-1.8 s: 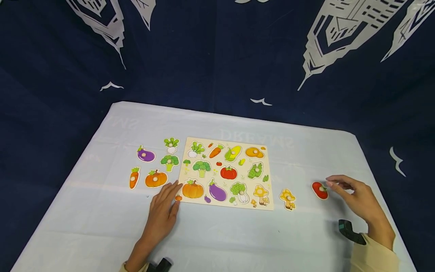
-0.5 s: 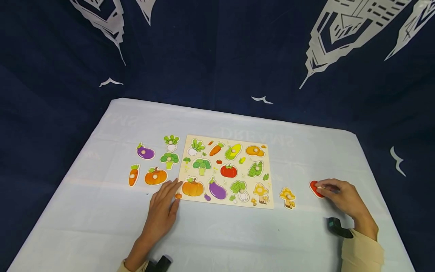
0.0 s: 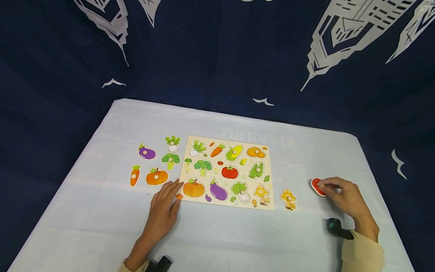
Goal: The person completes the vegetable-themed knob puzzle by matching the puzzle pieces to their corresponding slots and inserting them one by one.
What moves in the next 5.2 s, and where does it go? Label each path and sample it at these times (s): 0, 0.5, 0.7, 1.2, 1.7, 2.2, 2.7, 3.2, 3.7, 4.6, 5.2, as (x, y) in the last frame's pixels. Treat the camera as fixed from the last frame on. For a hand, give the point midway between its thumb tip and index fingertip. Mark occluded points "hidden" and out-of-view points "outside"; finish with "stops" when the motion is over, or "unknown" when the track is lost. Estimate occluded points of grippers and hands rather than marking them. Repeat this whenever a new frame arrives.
red tomato puzzle piece: (319, 187) (315, 182) (312, 179) (295, 177) (284, 176) (276, 175) (268, 174) (254, 173) (243, 170) (230, 172) (229, 172)
right hand: (324, 187) (320, 182) (316, 180) (299, 177) (289, 176) (280, 176) (271, 176) (258, 174) (246, 172) (233, 174) (231, 174)

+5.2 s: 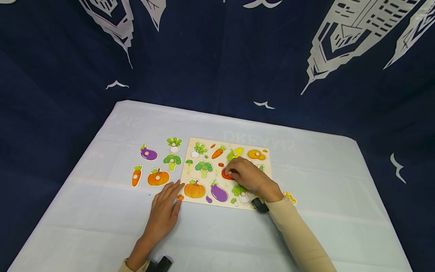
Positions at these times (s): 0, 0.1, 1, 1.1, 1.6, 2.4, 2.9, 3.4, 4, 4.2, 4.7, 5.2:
yellow mushroom puzzle piece: (290, 199) (290, 199) (290, 199) (290, 199) (290, 199) (290, 199) (290, 199) (289, 201) (289, 201) (289, 201) (287, 199) (277, 197)
right hand: (232, 175) (232, 175) (241, 173) (244, 172) (265, 176) (284, 196) (295, 204) (292, 203) (293, 203) (293, 203) (290, 201) (280, 200)

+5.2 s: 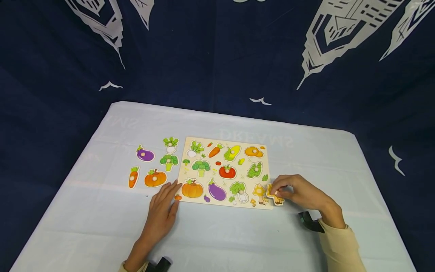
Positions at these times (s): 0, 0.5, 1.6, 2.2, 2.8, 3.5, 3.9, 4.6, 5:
yellow mushroom puzzle piece: (275, 194) (264, 194) (260, 194) stops
right hand: (278, 197) (268, 196) (263, 196) (263, 193) (270, 167) (272, 168) (270, 171) (268, 173) unknown

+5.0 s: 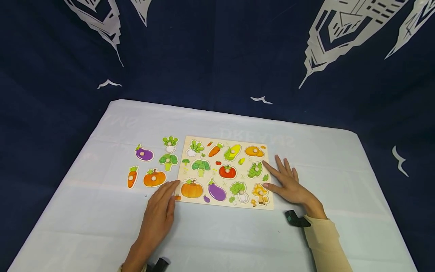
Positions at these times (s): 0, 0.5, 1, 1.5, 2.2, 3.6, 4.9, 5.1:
orange pumpkin puzzle piece: (154, 178) (154, 178) (154, 178) (154, 178) (155, 178) (165, 175) (192, 189) (192, 189)
left hand: (181, 189) (169, 181) (161, 177) (158, 179) (160, 180) (171, 178) (198, 192) (199, 192)

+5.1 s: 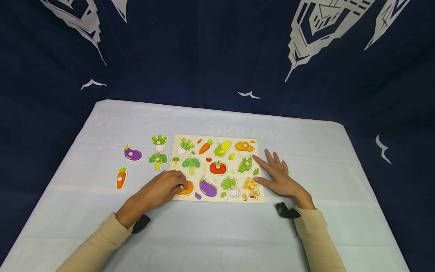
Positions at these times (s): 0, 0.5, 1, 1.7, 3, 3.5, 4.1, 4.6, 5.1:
left hand: (190, 190) (189, 190) (190, 190) (179, 171) (165, 162) (164, 163) (164, 162) (164, 162) (168, 161)

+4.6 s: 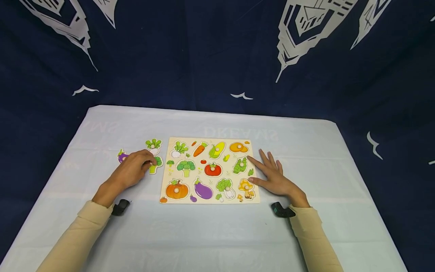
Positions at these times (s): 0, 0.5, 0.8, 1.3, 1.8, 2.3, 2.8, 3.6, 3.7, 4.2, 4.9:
green broccoli puzzle piece: (153, 163) (158, 162) (163, 162) (174, 162) (185, 163) stops
left hand: (158, 165) (163, 164) (168, 164) (180, 165) (190, 166) (193, 169) (193, 169) (174, 159) (171, 158) (149, 163) (120, 184)

